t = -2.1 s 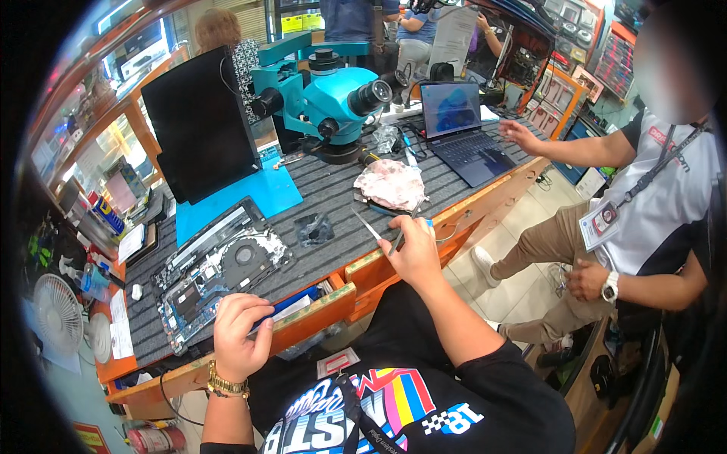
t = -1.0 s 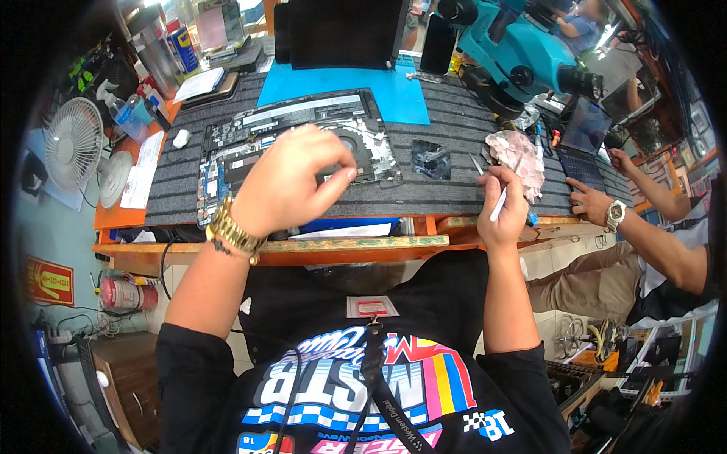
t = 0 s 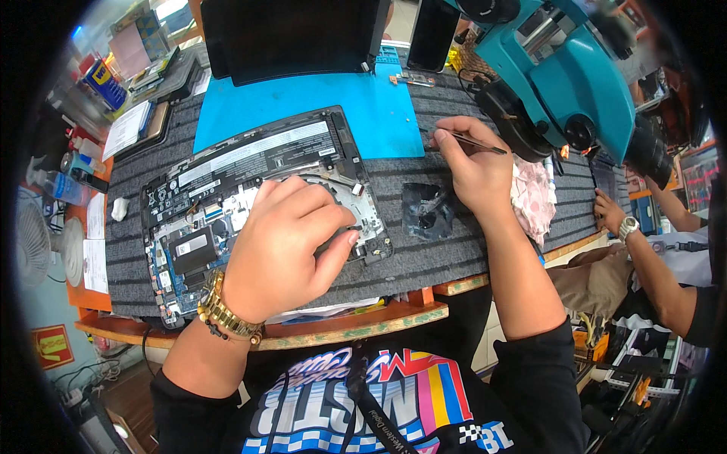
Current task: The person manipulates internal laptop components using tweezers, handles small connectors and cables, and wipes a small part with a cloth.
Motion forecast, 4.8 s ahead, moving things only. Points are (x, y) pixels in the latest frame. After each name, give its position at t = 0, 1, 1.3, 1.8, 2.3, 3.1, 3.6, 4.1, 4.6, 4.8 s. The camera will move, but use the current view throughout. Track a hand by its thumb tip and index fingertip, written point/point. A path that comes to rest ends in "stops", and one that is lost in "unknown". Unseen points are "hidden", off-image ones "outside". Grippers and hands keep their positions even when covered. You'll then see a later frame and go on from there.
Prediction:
opened laptop chassis: (261, 213) (261, 213) (261, 213) (261, 213) (261, 213) (248, 196) (243, 195) (233, 193) (203, 170) (202, 155)
metal tweezers: (468, 140) (453, 125) (457, 126) (465, 198) (521, 176) (521, 227) (521, 223) (521, 215) (522, 214) (520, 224)
left hand: (342, 235)/(344, 230) (355, 256)/(357, 232) (330, 283)/(357, 218) (278, 267)/(315, 198) (267, 262)/(307, 187) (267, 265)/(269, 254) (245, 273)/(239, 270) (219, 256)/(209, 250) (171, 218)/(157, 207) (166, 199)/(154, 190)
right hand: (438, 135)/(437, 126) (429, 119)/(430, 119) (431, 120)/(431, 119) (449, 194)/(448, 186) (519, 165)/(509, 156) (519, 221)/(510, 213) (517, 217)/(507, 207) (520, 211)/(510, 201) (525, 211)/(514, 200) (518, 216)/(507, 207)

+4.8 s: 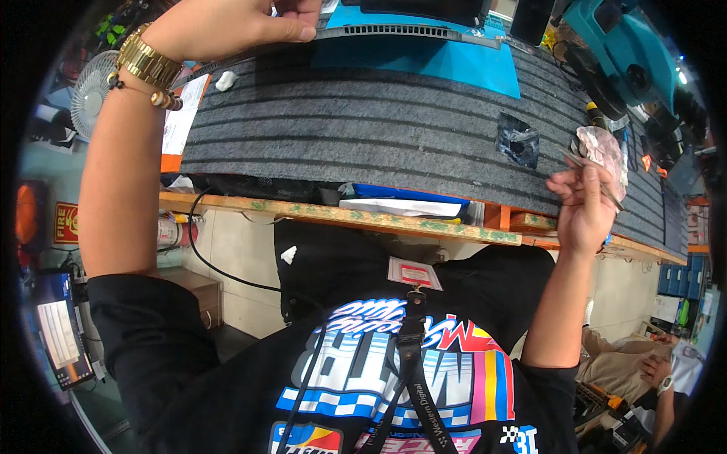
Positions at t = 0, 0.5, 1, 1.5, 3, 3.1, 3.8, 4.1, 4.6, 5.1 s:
opened laptop chassis: (335, 32) (342, 22) (342, 25) (346, 65) (355, 111) stops
metal tweezers: (593, 178) (502, 119) (490, 124) (563, 162) (503, 179) (503, 180) (501, 179) (501, 179) (502, 179) hidden
left hand: (307, 33)/(296, 27) (310, 23)/(299, 17) (308, 28)/(300, 20) (312, 82)/(304, 70) (435, 123)/(459, 88) (436, 124)/(457, 87) (445, 128)/(455, 92) stops
right hand: (592, 170)/(583, 160) (491, 105)/(484, 103) (477, 111)/(470, 112) (566, 157)/(555, 145) (476, 176)/(482, 168) stops

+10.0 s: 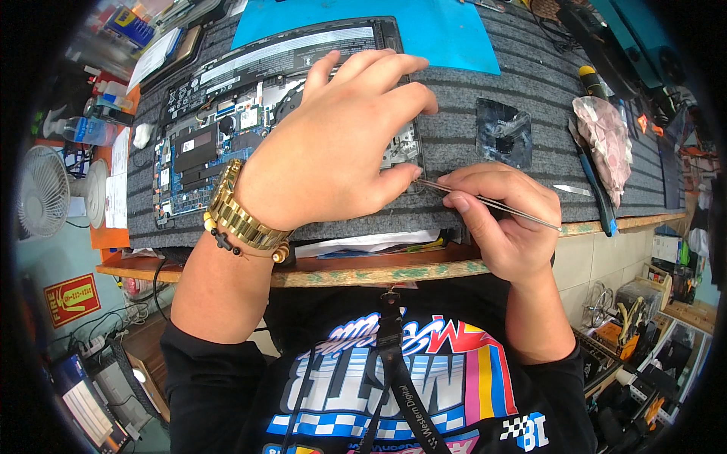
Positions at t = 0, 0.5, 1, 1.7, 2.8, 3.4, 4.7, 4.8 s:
metal tweezers: (490, 203) (490, 203) (490, 203) (491, 203) (571, 198) (554, 195) (552, 191) (556, 189)

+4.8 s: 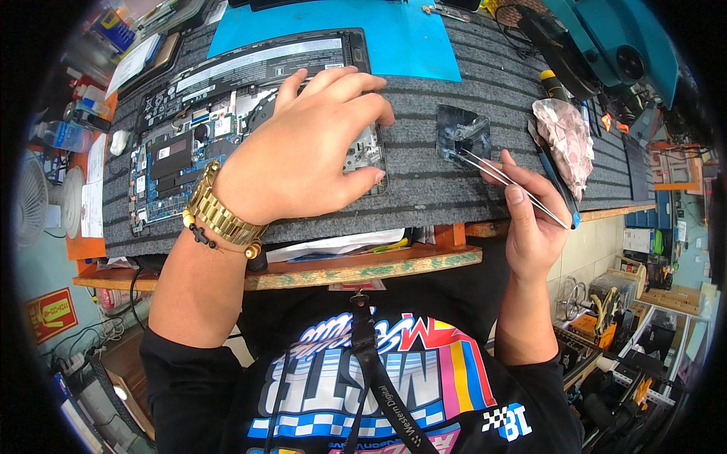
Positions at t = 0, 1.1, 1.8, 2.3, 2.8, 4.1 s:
metal tweezers: (515, 186) (441, 220) stops
right hand: (508, 189)/(503, 168) (424, 209)/(426, 199) (422, 208)/(423, 199) unknown

